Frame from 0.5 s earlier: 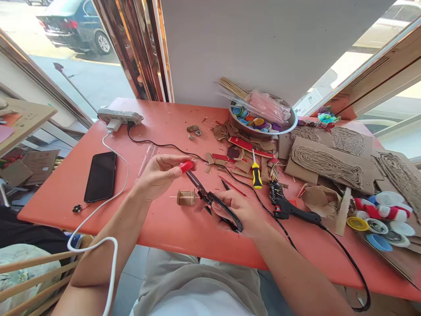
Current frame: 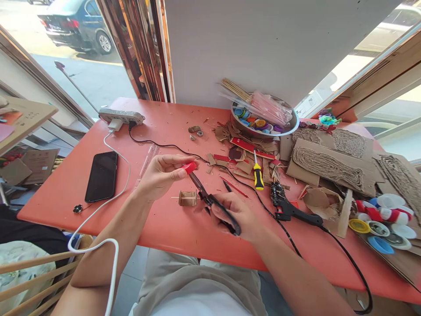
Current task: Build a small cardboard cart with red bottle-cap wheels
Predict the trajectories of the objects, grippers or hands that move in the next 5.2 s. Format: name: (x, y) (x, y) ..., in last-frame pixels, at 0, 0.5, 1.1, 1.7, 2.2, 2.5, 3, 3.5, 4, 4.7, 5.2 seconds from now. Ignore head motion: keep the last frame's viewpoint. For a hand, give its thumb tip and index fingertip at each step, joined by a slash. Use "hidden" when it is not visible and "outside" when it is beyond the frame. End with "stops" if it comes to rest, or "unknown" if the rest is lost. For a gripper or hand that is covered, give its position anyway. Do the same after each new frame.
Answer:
black-handled scissors: (210, 200) (208, 197) (228, 189) (211, 182) (208, 184) (210, 185) (230, 169) (232, 177) (247, 180) stops
red bottle cap: (190, 168) (190, 163) (180, 154) (189, 162) (189, 162) (189, 161) (188, 160) (198, 173) (215, 186) (218, 183) (218, 188)
small cardboard cart body with axle: (188, 199) (188, 199) (188, 199) (188, 199) (188, 199) (188, 199) (188, 199) (188, 199) (188, 199) (195, 189) (200, 190)
left hand: (191, 171)/(191, 160) (187, 159)/(198, 155) (188, 157)/(186, 143) (199, 170)/(189, 158) (201, 172)/(186, 159) (199, 169)/(183, 157) (199, 168)/(188, 154) (207, 180)/(193, 167) (206, 195)/(207, 185) (186, 181)/(190, 193) (193, 181)/(199, 193)
right hand: (205, 202)/(205, 215) (203, 197)/(202, 209) (215, 195)/(221, 200) (208, 189)/(212, 188) (207, 192)/(209, 190) (207, 189)/(204, 197) (227, 178)/(229, 177) (228, 177)/(233, 180) (209, 193)/(214, 180) (207, 189)/(212, 179) (204, 186)/(207, 192)

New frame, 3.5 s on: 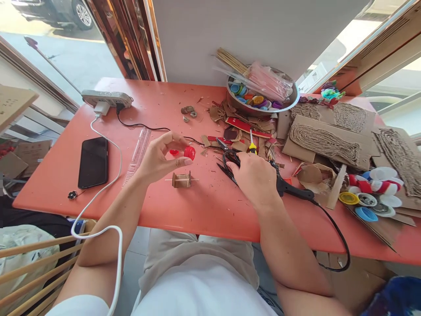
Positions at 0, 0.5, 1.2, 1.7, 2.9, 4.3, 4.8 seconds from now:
black-handled scissors: (228, 158) (241, 158) (241, 158) (241, 158) hidden hidden hidden
red bottle cap: (189, 153) (207, 165) (212, 163) (211, 167) (212, 162) stops
small cardboard cart body with axle: (182, 180) (182, 180) (188, 170) (192, 170) (194, 168) (198, 165) (197, 165)
left hand: (198, 159)/(185, 148) (200, 176)/(201, 166) (180, 163)/(184, 175) (186, 163)/(193, 175) (188, 161)/(195, 170) (191, 157)/(192, 169) (189, 156)/(189, 169)
right hand: (224, 158)/(229, 161) (199, 171)/(207, 160) (200, 169)/(206, 160) (196, 166)/(201, 173) (216, 160)/(209, 156) (211, 166)/(206, 155) (205, 165)/(204, 156)

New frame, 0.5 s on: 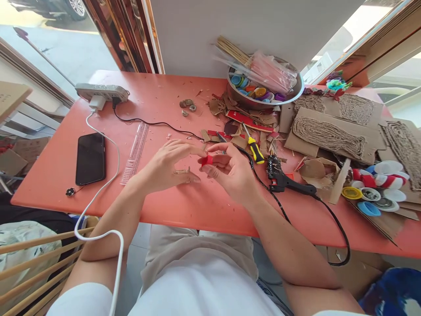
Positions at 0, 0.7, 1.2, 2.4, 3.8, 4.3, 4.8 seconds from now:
red bottle cap: (207, 161) (211, 158) (211, 163) (212, 157) (213, 154) (211, 154) (210, 153)
small cardboard cart body with axle: (183, 174) (188, 166) (191, 166) (194, 163) (197, 160) stops
left hand: (199, 171)/(200, 162) (179, 159)/(184, 171) (185, 159)/(192, 171) (187, 156)/(194, 166) (190, 153)/(191, 165) stops
right hand: (198, 166)/(206, 155) (199, 164)/(205, 155) (196, 162)/(200, 169) (216, 155)/(209, 151) (211, 161)/(206, 150) (204, 160)/(203, 151) (203, 160)/(201, 149)

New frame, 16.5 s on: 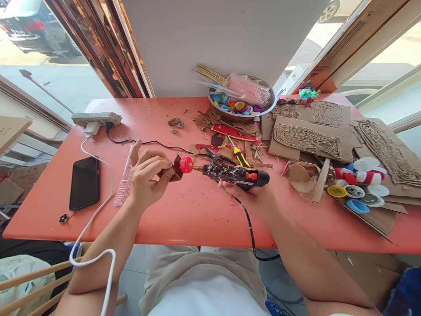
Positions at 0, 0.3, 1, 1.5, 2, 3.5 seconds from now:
red bottle cap: (186, 164) (186, 164) (120, 134) (190, 165) (189, 164) (192, 167)
small cardboard cart body with axle: (175, 170) (174, 170) (110, 147) (179, 170) (178, 169) (181, 170)
black hot glue gun: (234, 174) (235, 172) (314, 177) (251, 170) (241, 173) (250, 180)
left hand: (170, 164)/(172, 175) (170, 164)/(171, 176) (120, 143)/(121, 153) (174, 164)/(175, 175) (172, 163)/(173, 174) (175, 164)/(179, 173)
right hand: (223, 183)/(216, 186) (222, 178)/(218, 185) (278, 173)/(277, 172) (245, 171)/(247, 170) (243, 179)/(239, 169) (183, 173)/(184, 166)

